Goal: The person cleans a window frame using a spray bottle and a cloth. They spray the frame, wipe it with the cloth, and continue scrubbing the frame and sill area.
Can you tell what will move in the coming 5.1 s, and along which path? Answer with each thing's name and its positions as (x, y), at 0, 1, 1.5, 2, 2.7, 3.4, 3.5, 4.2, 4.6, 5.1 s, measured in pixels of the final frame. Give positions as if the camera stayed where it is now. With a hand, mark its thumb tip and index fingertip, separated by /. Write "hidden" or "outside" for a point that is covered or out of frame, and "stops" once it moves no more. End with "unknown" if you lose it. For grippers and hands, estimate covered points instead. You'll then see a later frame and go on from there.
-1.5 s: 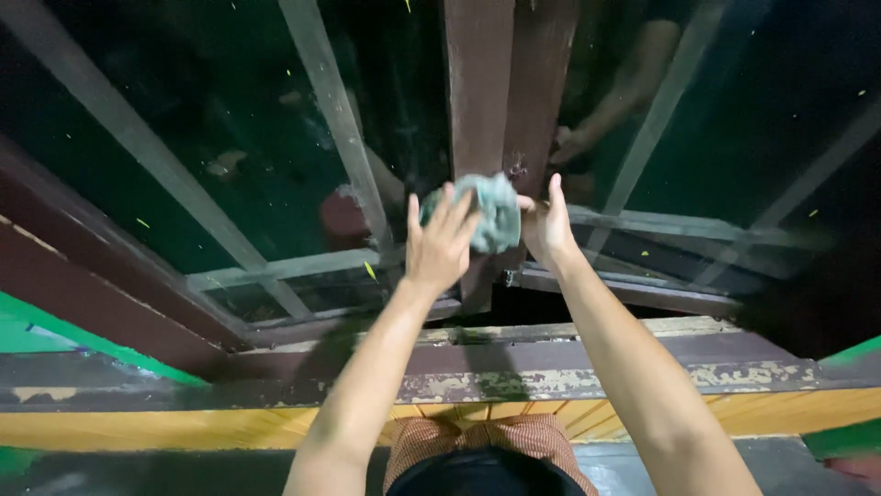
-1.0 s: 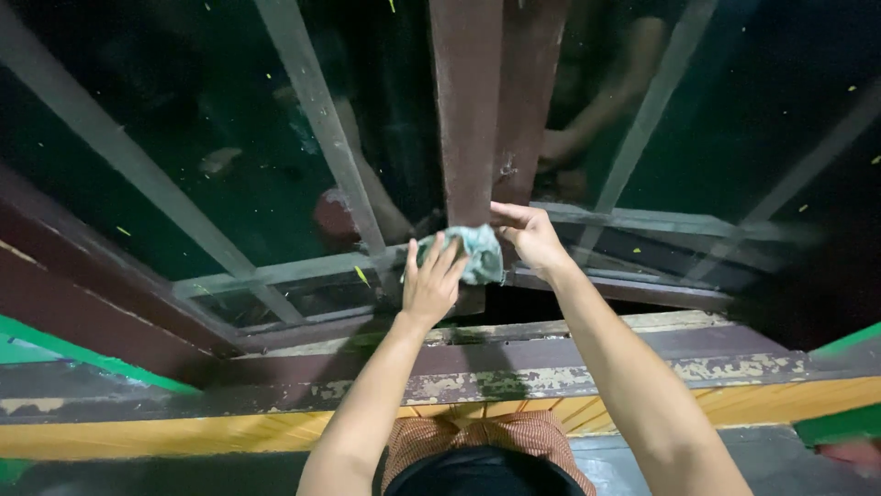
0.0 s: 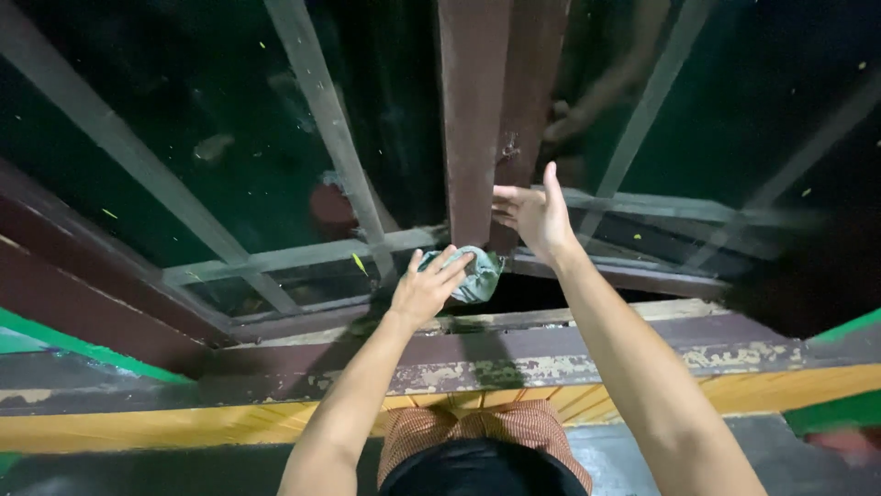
pale green cloth: (469, 274) (469, 225) (472, 277) (447, 218) (434, 163) (441, 265) (440, 268) (444, 282) (454, 208) (444, 149)
brown-framed glass window sash: (289, 158) (294, 170) (291, 165) (283, 141) (274, 147) (275, 134) (279, 132) (280, 144) stops
left hand: (449, 278)/(461, 274) (450, 237)/(464, 227) (459, 284)/(467, 282) (430, 229)/(437, 219) (421, 175)/(431, 168) (440, 295)/(440, 286) (444, 297)/(443, 288) (458, 285)/(432, 276) (443, 229)/(431, 200) (451, 159)/(431, 141)
right hand: (554, 162)/(482, 187) (543, 166)/(476, 189) (549, 168)/(475, 196) (547, 160)/(476, 195) (525, 172)/(473, 190) (527, 174)/(472, 187) (530, 176)/(473, 190) (527, 175)/(472, 187) (529, 182)/(480, 197) (528, 170)/(471, 195)

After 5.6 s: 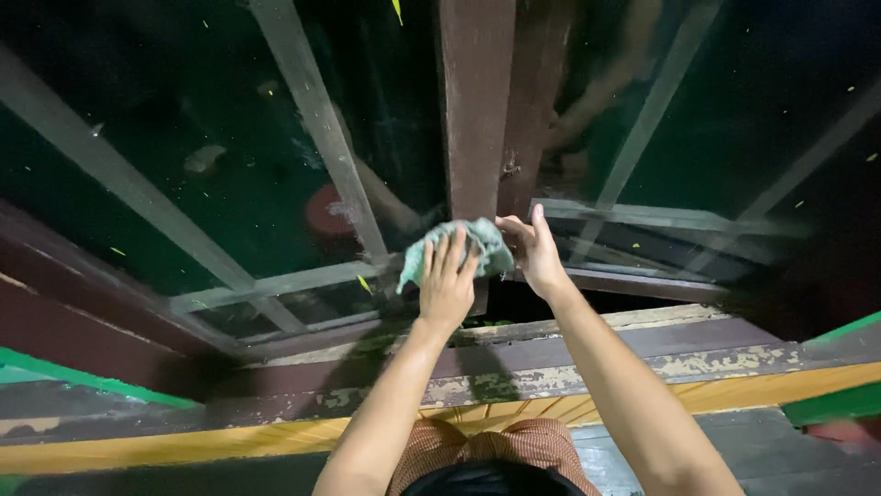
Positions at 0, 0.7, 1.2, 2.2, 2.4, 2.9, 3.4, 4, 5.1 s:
pale green cloth: (461, 249) (466, 176) (462, 264) (454, 305) (456, 306) (402, 312) (401, 316) (417, 318) (415, 311)
brown-framed glass window sash: (289, 172) (291, 182) (296, 189) (303, 190) (299, 184) (300, 193) (300, 204) stops
left hand: (467, 262)/(480, 243) (486, 188)/(495, 155) (471, 270)/(486, 256) (487, 312)/(490, 302) (493, 306)/(483, 298) (419, 324)/(432, 315) (416, 327)/(435, 314) (410, 332)/(428, 313) (400, 347)/(400, 315)
right hand: (539, 209)/(490, 225) (548, 193)/(480, 221) (558, 195)/(488, 211) (548, 187)/(474, 203) (547, 183)/(472, 203) (545, 177)/(473, 199) (546, 188)/(477, 209) (542, 194)/(478, 217) (415, 318)/(422, 303)

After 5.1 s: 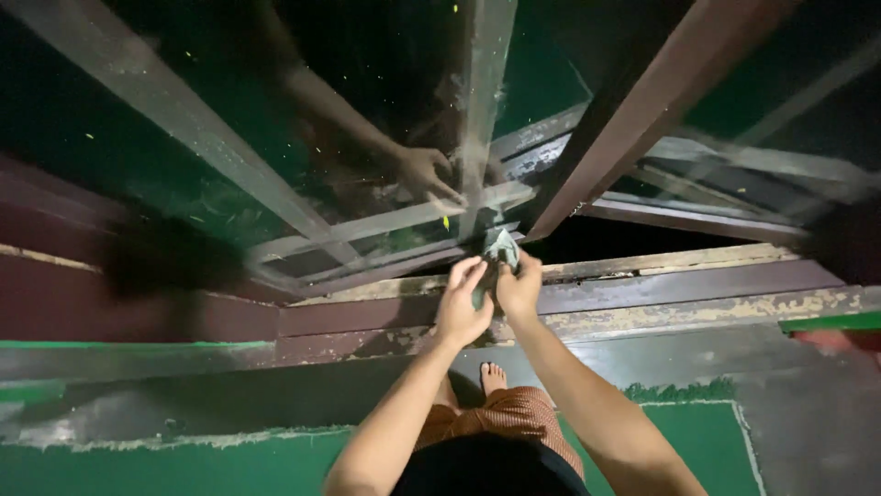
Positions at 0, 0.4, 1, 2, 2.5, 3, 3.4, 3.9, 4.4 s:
pale green cloth: (498, 258) (507, 234) (466, 231) (407, 258) (490, 230) (396, 268) (508, 227) (471, 249) (514, 242)
brown-framed glass window sash: (365, 135) (360, 130) (347, 128) (348, 119) (352, 114) (350, 119) (359, 127) (355, 126) (330, 105)
left hand: (487, 296)/(486, 264) (407, 293)/(404, 258) (399, 294)/(398, 249) (401, 296)/(398, 256) (388, 295)/(383, 255) (374, 306)/(367, 266) (374, 304)/(366, 258) (374, 301)/(368, 259) (393, 300)/(371, 265)
right hand: (495, 263)/(501, 246) (510, 253)/(512, 231) (478, 255)/(472, 229) (421, 277)/(421, 264) (496, 239)/(497, 218) (389, 272)/(382, 253) (516, 235)/(526, 224) (493, 234)/(497, 233) (528, 229)/(534, 225)

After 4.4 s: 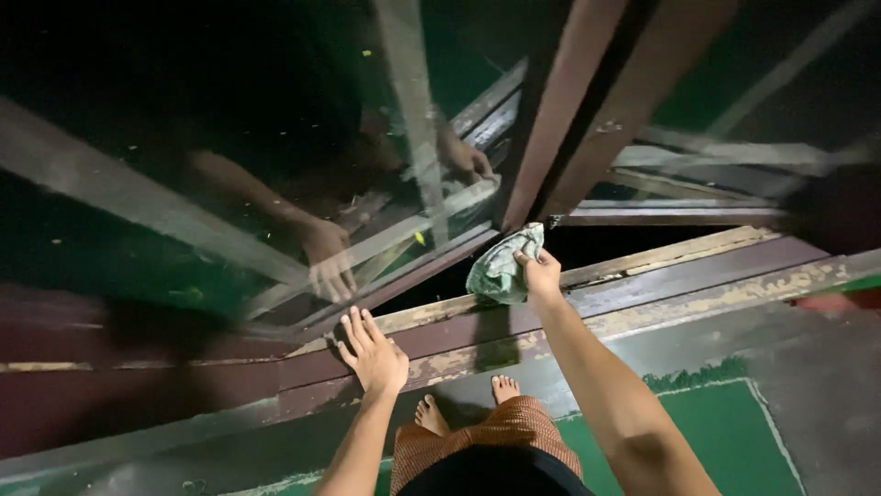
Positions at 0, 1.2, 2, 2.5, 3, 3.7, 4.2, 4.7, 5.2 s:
pale green cloth: (502, 266) (568, 299) (513, 349) (527, 342) (648, 305) (679, 297) (673, 286) (670, 284) (766, 261)
brown-framed glass window sash: (303, 163) (477, 208) stops
left hand: (391, 343)/(364, 312) (507, 334)/(491, 304) (460, 362)/(441, 341) (512, 358)/(507, 336) (593, 346)/(594, 326) (682, 331)/(684, 299) (670, 331)/(670, 294) (677, 323)/(668, 290) (775, 299)/(769, 273)
right hand: (513, 251)/(519, 246) (579, 298)/(588, 285) (538, 360)/(526, 350) (546, 363)/(536, 348) (670, 319)/(662, 303) (698, 340)/(682, 305) (687, 336)/(679, 295) (685, 331)/(673, 287) (802, 281)/(776, 266)

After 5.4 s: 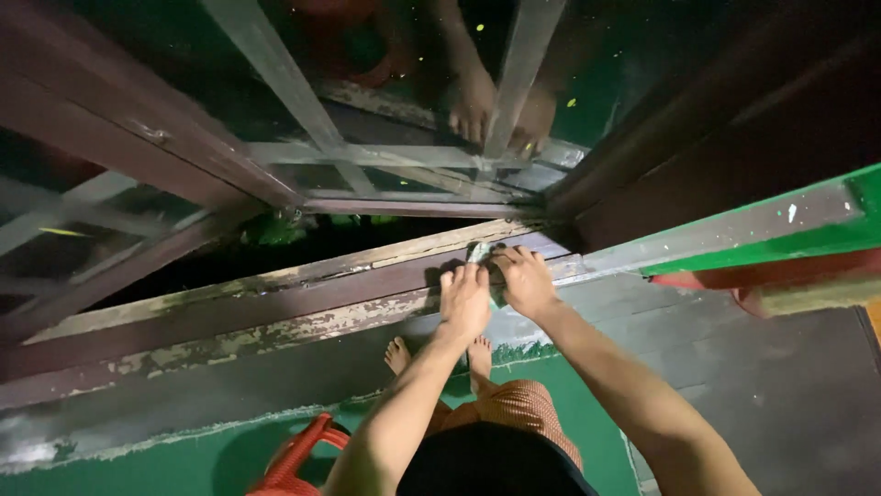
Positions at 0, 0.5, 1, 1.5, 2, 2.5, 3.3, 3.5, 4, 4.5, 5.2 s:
pale green cloth: (485, 262) (467, 277) (498, 254) (491, 259) (531, 248) (445, 277) (500, 264) (448, 277) (414, 286) (488, 265) (421, 271)
left hand: (483, 300)/(482, 270) (455, 296)/(460, 252) (490, 281)/(490, 256) (480, 285)/(482, 267) (526, 276)/(529, 265) (434, 301)/(434, 284) (495, 292)/(495, 278) (446, 300)/(444, 295) (404, 305)/(407, 293) (483, 305)/(483, 274) (411, 314)/(405, 283)
right hand: (510, 286)/(495, 262) (491, 280)/(471, 257) (513, 264)/(506, 261) (506, 266)/(496, 260) (557, 258)/(547, 243) (462, 283)/(453, 275) (521, 266)/(508, 260) (467, 278)/(458, 276) (437, 294)/(429, 285) (512, 269)/(499, 257) (423, 313)/(420, 269)

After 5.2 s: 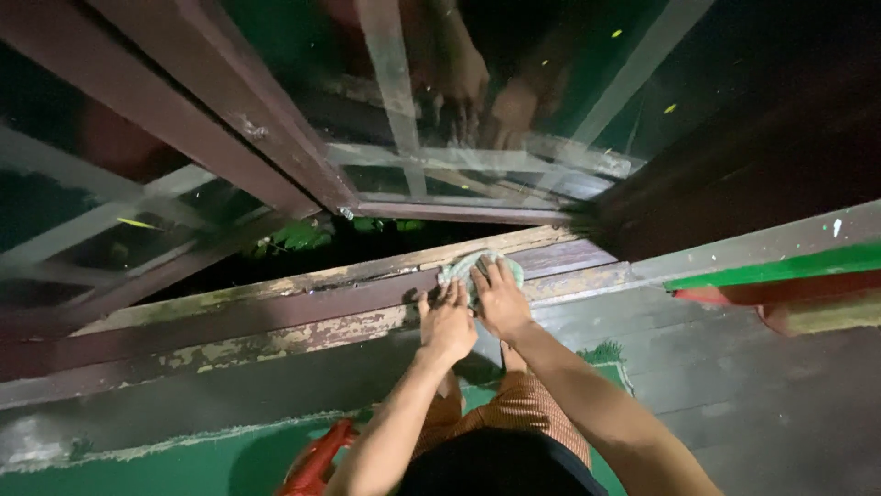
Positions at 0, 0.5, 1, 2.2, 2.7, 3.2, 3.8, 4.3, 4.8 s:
pale green cloth: (476, 271) (577, 254) (522, 264) (584, 254) (583, 255) (577, 255) (577, 255) (543, 262) (520, 267)
left hand: (470, 313)/(462, 283) (574, 293)/(563, 261) (519, 309)/(511, 277) (589, 300)/(584, 269) (585, 304)/(582, 267) (579, 301)/(575, 269) (575, 302)/(571, 269) (539, 311)/(535, 279) (517, 314)/(513, 284)
right hand: (475, 314)/(474, 270) (578, 281)/(573, 248) (526, 298)/(517, 263) (590, 281)/(593, 255) (596, 272)/(595, 259) (586, 266)/(590, 254) (586, 264)/(590, 253) (552, 274)/(558, 261) (529, 280)/(536, 266)

